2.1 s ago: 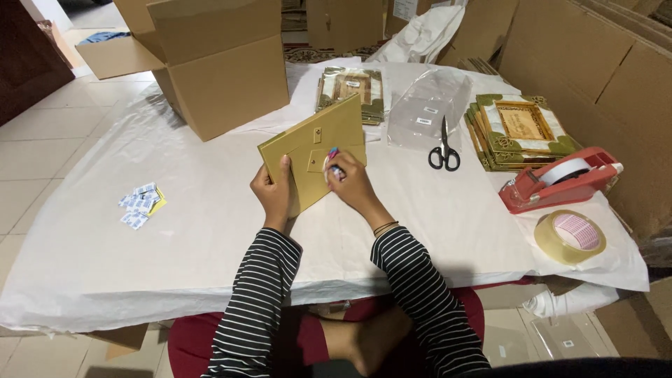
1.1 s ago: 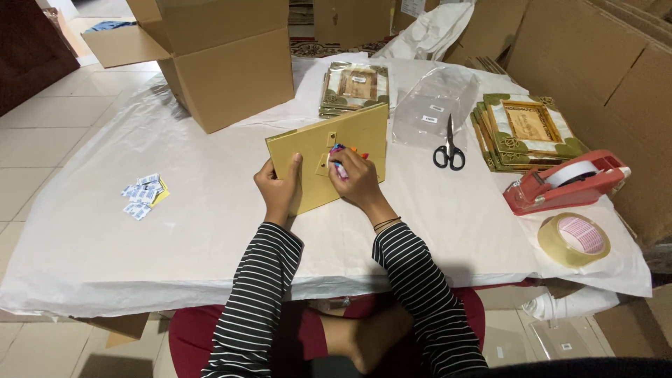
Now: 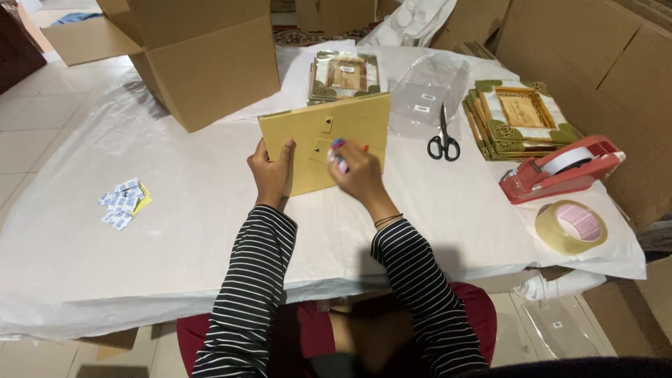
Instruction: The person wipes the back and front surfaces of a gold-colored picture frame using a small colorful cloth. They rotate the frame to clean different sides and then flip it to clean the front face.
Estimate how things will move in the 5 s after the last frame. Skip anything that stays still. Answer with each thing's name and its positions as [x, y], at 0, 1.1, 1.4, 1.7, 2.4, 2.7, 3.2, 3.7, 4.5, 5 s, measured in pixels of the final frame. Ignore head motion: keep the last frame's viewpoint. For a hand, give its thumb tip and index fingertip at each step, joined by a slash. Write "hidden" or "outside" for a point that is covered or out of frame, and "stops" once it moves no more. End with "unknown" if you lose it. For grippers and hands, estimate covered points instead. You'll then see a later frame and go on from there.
small colorful cloth: [338, 154] [388, 132] [387, 132] [389, 133] [389, 136] [388, 135] [381, 145] [384, 169] [340, 182] [413, 122]
left hand: [294, 138]/[284, 145] [313, 154]/[266, 132] [312, 157]/[265, 125] [316, 156]/[272, 122] [324, 161]/[276, 117] [324, 160]/[277, 118] [326, 160]/[279, 119] [327, 162]/[279, 122] stops
right hand: [335, 159]/[334, 157] [386, 138]/[385, 137] [387, 136]/[387, 135] [387, 134]/[387, 135] [388, 141]/[388, 144] [383, 138]/[384, 139] [382, 141]/[378, 146] [367, 152]/[362, 155] [346, 174]/[339, 169] [422, 116]/[438, 105]

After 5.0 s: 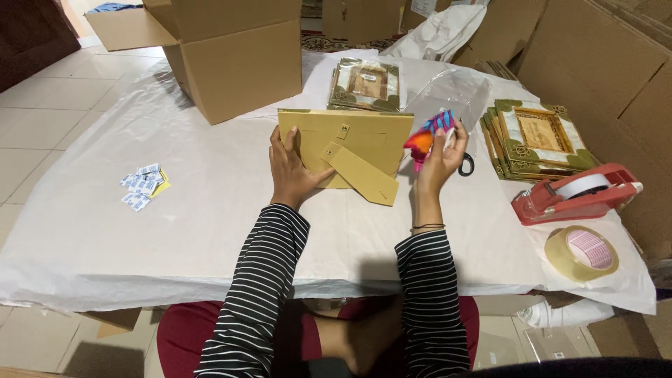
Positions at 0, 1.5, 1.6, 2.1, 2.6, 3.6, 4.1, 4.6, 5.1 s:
gold picture frame with green corners: [345, 148] [320, 144] [312, 139] [334, 151] [344, 156] [355, 154] [353, 153] [354, 154] [349, 152]
small colorful cloth: [429, 135] [337, 190] [364, 170] [398, 142] [398, 140] [410, 146] [420, 141] [415, 141] [403, 140]
left hand: [336, 169]/[295, 128] [296, 143]/[304, 140] [291, 143]/[292, 135] [309, 149]/[304, 137] [321, 151]/[319, 140] [307, 154]/[329, 153] [306, 155]/[323, 156] [311, 155]/[332, 162] [306, 151]/[329, 158]
right hand: [439, 130]/[456, 121] [330, 203]/[333, 175] [353, 173]/[359, 158] [397, 144]/[403, 139] [372, 134]/[381, 152] [389, 143]/[395, 162] [410, 141]/[403, 149] [412, 143]/[412, 143] [409, 140]/[393, 155]

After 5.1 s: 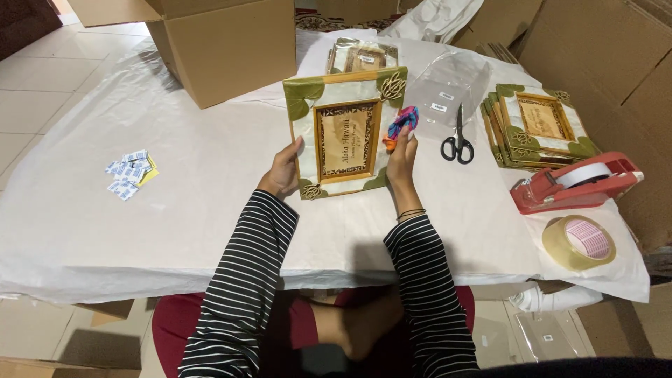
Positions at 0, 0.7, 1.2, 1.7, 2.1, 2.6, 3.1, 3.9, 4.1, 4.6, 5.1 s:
gold picture frame with green corners: [345, 136] [347, 136] [348, 136] [343, 131] [347, 131] [346, 131] [344, 130] [343, 128] [344, 129] [371, 120] [394, 105]
small colorful cloth: [402, 124] [409, 123] [411, 120] [378, 122] [386, 126] [380, 136] [381, 139] [384, 135] [384, 136] [402, 140] [412, 139]
left hand: [301, 135]/[325, 142] [302, 136]/[323, 138] [302, 135]/[323, 139] [303, 133]/[323, 136] [306, 136]/[326, 139] [320, 147]/[336, 142] [316, 149]/[330, 146] [316, 150]/[327, 148] [321, 149]/[332, 149] [331, 146]/[335, 136] [351, 161]/[342, 155]
right hand: [408, 125]/[391, 140] [410, 127]/[393, 142] [416, 121]/[425, 117] [390, 125]/[381, 123] [374, 122]/[396, 110] [366, 138]/[385, 120] [369, 146]/[382, 129] [372, 140]/[385, 122] [373, 141]/[387, 123] [385, 137]/[403, 125] [406, 134]/[416, 132]

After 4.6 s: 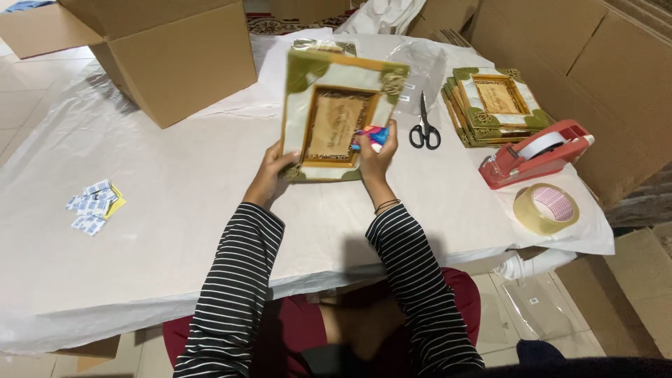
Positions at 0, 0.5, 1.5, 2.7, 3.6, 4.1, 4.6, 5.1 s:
gold picture frame with green corners: [339, 122] [359, 103] [316, 127] [303, 139] [302, 141] [304, 140] [307, 139] [309, 141]
small colorful cloth: [373, 138] [382, 135] [352, 137] [351, 147] [332, 133] [337, 129] [345, 128] [345, 131]
left hand: [302, 153]/[305, 142] [325, 165]/[315, 160] [308, 161]/[301, 153] [275, 160]/[264, 159] [268, 143]/[263, 149] [274, 141]/[264, 148] [283, 141]/[266, 148] [286, 140]/[268, 148]
right hand: [356, 136]/[371, 123] [375, 130]/[385, 127] [330, 138]/[341, 127] [356, 124]/[362, 124] [341, 123]/[337, 122] [326, 133]/[337, 118] [345, 131]/[343, 119] [346, 131]/[351, 116]

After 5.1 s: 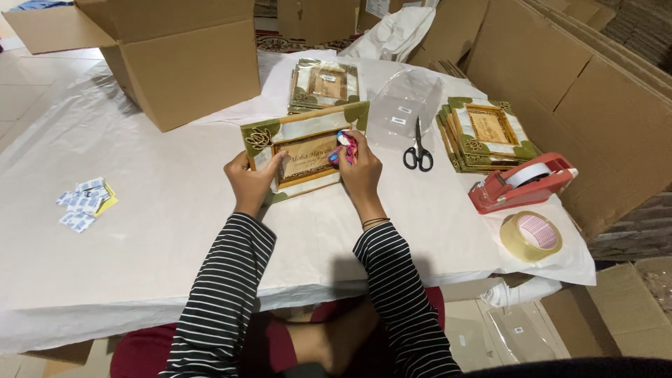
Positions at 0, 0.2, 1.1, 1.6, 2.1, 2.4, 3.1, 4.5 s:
small colorful cloth: [343, 148] [344, 149] [342, 148] [342, 157] [333, 165] [316, 175] [286, 178] [341, 137]
left hand: [285, 152]/[267, 159] [286, 154]/[268, 159] [287, 152]/[270, 155] [273, 143]/[263, 163] [267, 141]/[263, 162] [262, 142]/[260, 164] [265, 146]/[262, 165] [263, 145]/[263, 175]
right hand: [344, 148]/[350, 134] [342, 143]/[350, 133] [344, 145]/[342, 139] [343, 153]/[345, 148] [333, 162]/[337, 159] [316, 173]/[313, 167] [286, 175]/[279, 171] [340, 135]/[342, 132]

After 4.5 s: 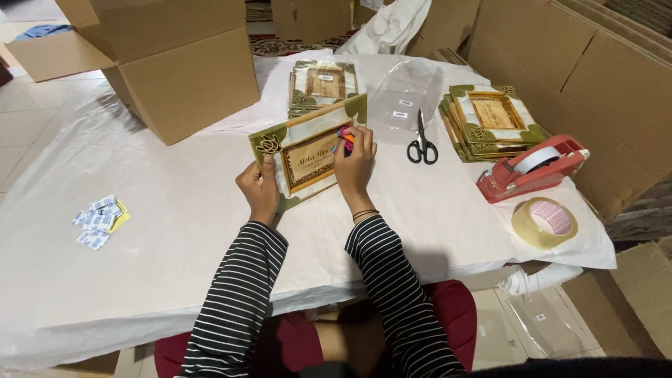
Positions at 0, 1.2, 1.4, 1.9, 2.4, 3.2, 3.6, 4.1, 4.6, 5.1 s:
gold picture frame with green corners: [312, 154] [297, 147] [301, 147] [315, 158] [313, 155] [305, 156] stops
small colorful cloth: [344, 141] [283, 183] [281, 169] [323, 154] [339, 157] [315, 166] [328, 152] [322, 152] [293, 161] [284, 181]
left hand: [267, 155]/[270, 185] [250, 152]/[256, 181] [265, 153]/[260, 179] [275, 156]/[276, 176] [272, 153]/[269, 180] [264, 156]/[263, 182] stops
right hand: [344, 139]/[345, 135] [279, 181]/[274, 176] [279, 166]/[275, 161] [325, 146]/[323, 142] [341, 152]/[341, 151] [315, 158]/[314, 157] [328, 146]/[331, 142] [323, 147]/[322, 141] [295, 161]/[287, 151] [287, 182]/[285, 181]

